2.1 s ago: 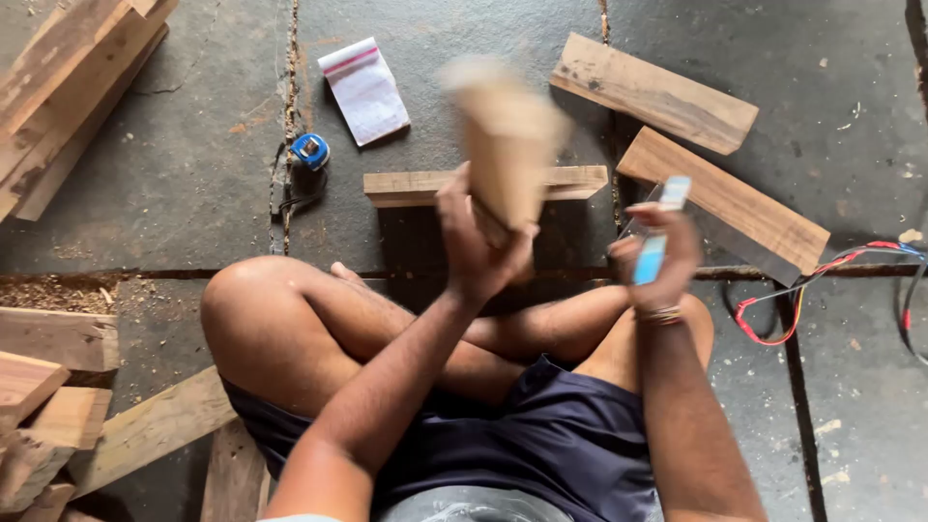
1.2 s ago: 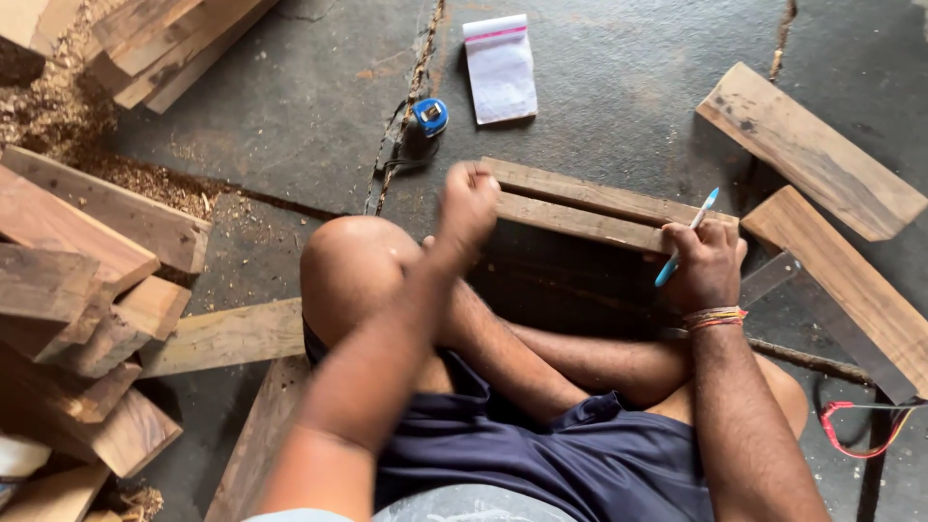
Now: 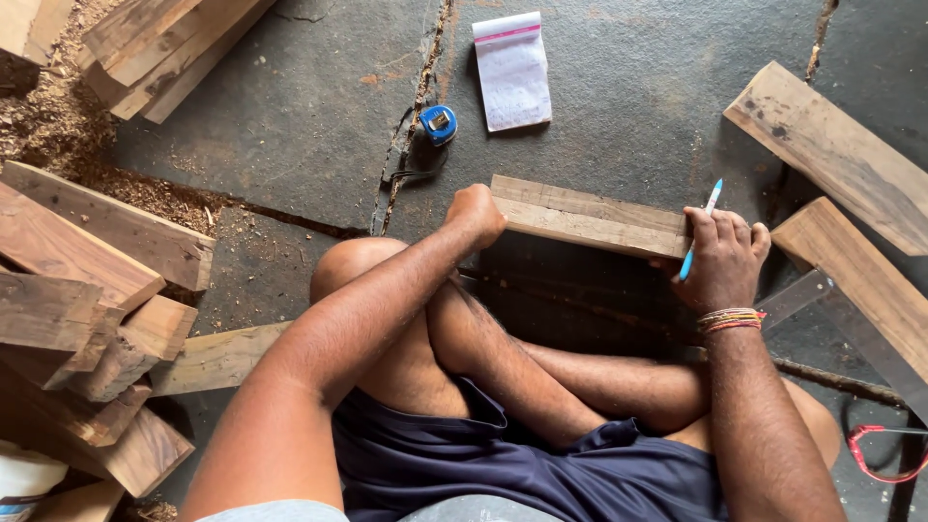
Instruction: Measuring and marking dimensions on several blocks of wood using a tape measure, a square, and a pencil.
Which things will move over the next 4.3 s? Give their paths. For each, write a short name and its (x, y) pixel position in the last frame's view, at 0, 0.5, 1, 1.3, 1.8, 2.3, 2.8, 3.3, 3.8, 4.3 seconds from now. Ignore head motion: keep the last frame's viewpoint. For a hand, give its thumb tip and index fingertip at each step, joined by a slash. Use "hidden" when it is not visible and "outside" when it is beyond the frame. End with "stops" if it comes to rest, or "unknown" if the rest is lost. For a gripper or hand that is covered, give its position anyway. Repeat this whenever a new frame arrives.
blue and white pen: (700, 231) (700, 225) (699, 226) (700, 222) (699, 226) (701, 224) (803, 229) (841, 279) (860, 292) (790, 270)
wood block with dark brown stain: (597, 204) (594, 197) (594, 199) (594, 197) (600, 203) (634, 205) (717, 197) (765, 197) (753, 201) (729, 197)
left hand: (504, 219)/(485, 209) (505, 216)/(489, 210) (502, 215)/(486, 209) (503, 217)/(487, 211) (497, 209)/(486, 203) (573, 228)/(579, 150) (630, 248)/(644, 199) (621, 252)/(633, 202) (616, 248)/(629, 196) (613, 247)/(624, 194)
right hand: (654, 259)/(690, 210) (654, 253)/(689, 215) (656, 257)/(689, 208) (654, 253)/(689, 206) (650, 254)/(689, 208) (656, 251)/(696, 204) (775, 219)/(794, 201) (858, 252)/(818, 256) (849, 264)/(804, 272) (746, 245)/(753, 249)

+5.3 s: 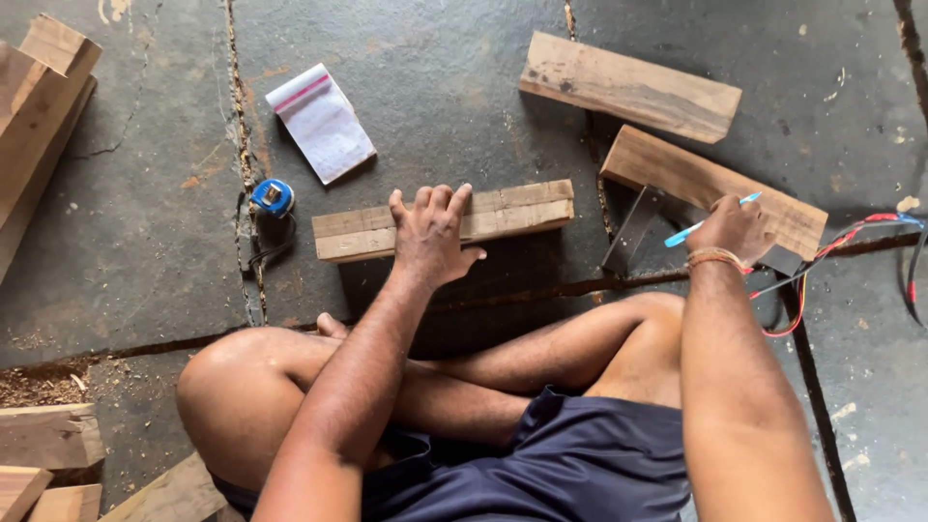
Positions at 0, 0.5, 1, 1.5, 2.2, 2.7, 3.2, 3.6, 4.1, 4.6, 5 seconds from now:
blue and white pen: (708, 222) (737, 242) (532, 241) (535, 247) (597, 218) (567, 209) (563, 244) (566, 236) (644, 229) (749, 265) (734, 251)
metal try square: (696, 220) (727, 220) (544, 198) (536, 211) (526, 244) (524, 240) (526, 236) (525, 233) (636, 182) (771, 230) (752, 216)
wood block with dark brown stain: (442, 209) (436, 210) (437, 202) (436, 203) (422, 208) (423, 206) (422, 202) (424, 200) (439, 197) (432, 192) (438, 185)
two-tone wood block: (445, 233) (440, 233) (448, 225) (444, 223) (433, 230) (433, 228) (432, 224) (433, 223) (466, 234) stops
left hand: (479, 260)/(463, 187) (484, 243)/(460, 185) (493, 180)/(492, 144) (510, 189)/(489, 161) (492, 188)/(469, 166) (490, 184)/(468, 161) (494, 182)/(469, 159) (494, 181)/(470, 161) (443, 188)/(432, 142) (436, 209)/(421, 170) (444, 207)/(426, 184)
right hand: (714, 219)/(721, 210) (704, 237)/(746, 229) (520, 233)/(550, 224) (527, 237)/(553, 226) (587, 193)/(572, 190) (560, 188)/(550, 182) (544, 238)/(544, 254) (557, 216)/(561, 207) (610, 236)/(629, 213) (699, 246)/(734, 250) (688, 239)/(715, 247)

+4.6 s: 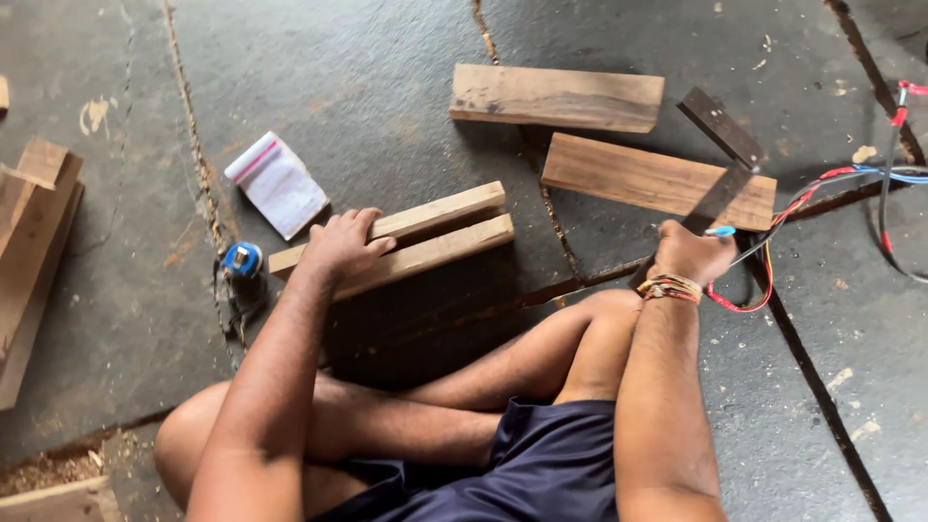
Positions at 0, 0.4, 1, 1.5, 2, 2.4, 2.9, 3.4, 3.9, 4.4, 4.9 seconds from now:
blue and white pen: (719, 232) (699, 222) (703, 232) (690, 224) (688, 220) (666, 209) (500, 283) (520, 266) (493, 253) (498, 234) (487, 225)
metal try square: (724, 193) (695, 185) (705, 195) (694, 186) (690, 180) (663, 172) (492, 245) (461, 261) (460, 269) (450, 261) (453, 258)
wood block with dark brown stain: (392, 228) (401, 219) (422, 175) (426, 172) (512, 115) (496, 132) stops
two-tone wood block: (406, 261) (406, 261) (406, 261) (406, 261) (406, 261) (411, 280) (394, 275) (378, 281) (370, 275) (358, 276) (359, 274)
left hand: (395, 242)/(378, 209) (402, 239)/(384, 221) (422, 193)/(411, 164) (416, 188)/(428, 165) (492, 179)/(488, 144) (430, 314)/(434, 259) (421, 275)/(397, 217) (413, 236)/(410, 205) (414, 232)/(412, 205) (401, 231)/(396, 202) (400, 230)/(398, 200)
right hand: (664, 224)/(702, 220) (650, 219)/(678, 221) (654, 221)/(683, 217) (643, 217)/(662, 213) (645, 213)/(660, 208) (623, 211)/(647, 206) (483, 292)/(500, 272) (490, 264)/(518, 246) (493, 242)/(495, 232) (480, 222)/(475, 212) (470, 215)/(473, 202)

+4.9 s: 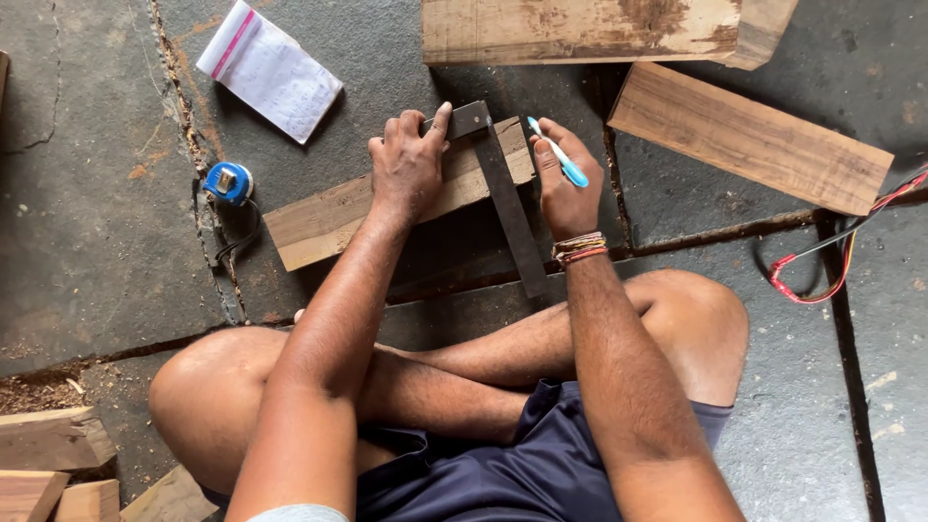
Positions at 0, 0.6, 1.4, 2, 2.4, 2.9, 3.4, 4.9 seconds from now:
blue and white pen: (558, 154) (551, 190) (555, 163) (564, 164) (537, 204) (654, 186) (602, 195) (525, 179)
metal try square: (502, 186) (506, 188) (445, 185) (443, 187) (493, 152) (630, 103) (574, 135) (492, 190)
two-tone wood block: (399, 194) (405, 193) (399, 210) (399, 210) (399, 210) (422, 230) (406, 192) (396, 213)
left hand: (444, 144)/(445, 106) (449, 145)/(450, 111) (375, 145)/(370, 124) (380, 151)/(376, 113) (402, 133)/(379, 78) (446, 256)/(439, 201) (418, 225)/(402, 156) (443, 167)/(428, 136)
right hand: (542, 139)/(543, 122) (529, 180)/(537, 199) (528, 163)/(520, 160) (535, 155)/(533, 154) (504, 215)/(517, 171) (612, 188)/(628, 160) (566, 205)/(588, 170) (493, 186)/(520, 151)

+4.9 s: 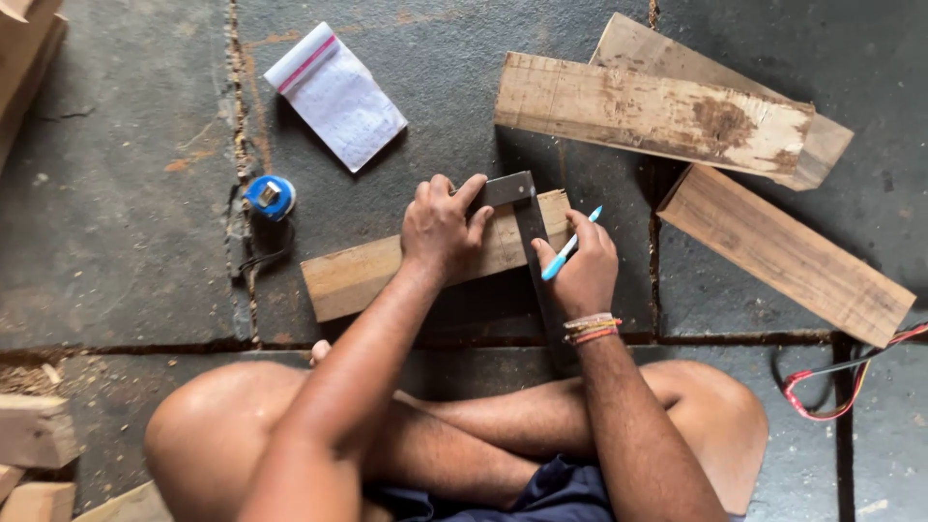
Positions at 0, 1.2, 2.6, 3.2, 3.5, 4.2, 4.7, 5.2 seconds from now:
blue and white pen: (571, 244) (562, 282) (624, 266) (630, 266) (636, 258) (667, 274) (808, 255) (692, 270)
metal try square: (535, 246) (539, 227) (566, 220) (600, 289) (593, 285) (726, 288) (891, 288) (788, 350)
two-tone wood block: (438, 255) (446, 254) (460, 247) (468, 271) (469, 263) (467, 268) (496, 229) (459, 285)
left hand: (489, 212)/(480, 177) (465, 254)/(493, 201) (477, 228)/(480, 191) (493, 239)/(494, 199) (488, 225)/(488, 189) (513, 245)/(520, 204) (491, 261)/(501, 224) (430, 275)/(430, 236)
right hand: (537, 243)/(571, 214) (536, 286)/(558, 253) (594, 240)/(594, 222) (598, 258)/(593, 254) (613, 257)/(605, 256) (675, 270)/(692, 245) (814, 255)/(835, 272) (694, 272)/(725, 251)

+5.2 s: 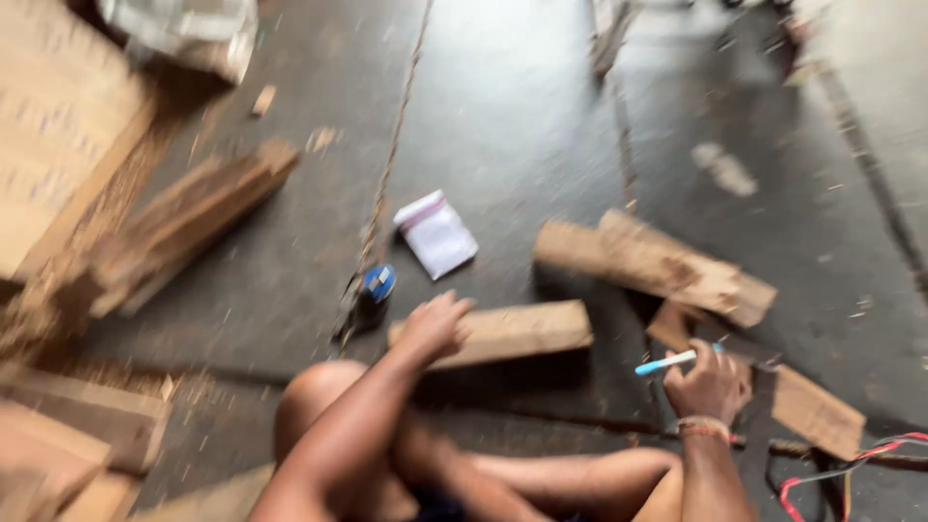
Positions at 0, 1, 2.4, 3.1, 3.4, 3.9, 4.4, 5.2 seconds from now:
blue and white pen: (676, 360) (521, 337) hidden (535, 344) (587, 329) (575, 329) (639, 345) (666, 352)
two-tone wood block: (490, 332) (490, 319) hidden (473, 316) (517, 298) (523, 300) (583, 296) (583, 296)
yellowish wood block: (203, 500) (203, 500) (203, 500) (200, 472) (175, 480) (122, 431) (461, 269) (546, 339)
left hand: (465, 334)/(470, 303) (491, 340)/(492, 313) (511, 311)/(517, 273) (287, 489)/(268, 403) (225, 486)/(233, 412) (175, 427)/(167, 353) (427, 330)/(387, 241) (458, 326)/(457, 320)
right hand: (677, 361)/(699, 345) (523, 329)/(517, 309) unknown

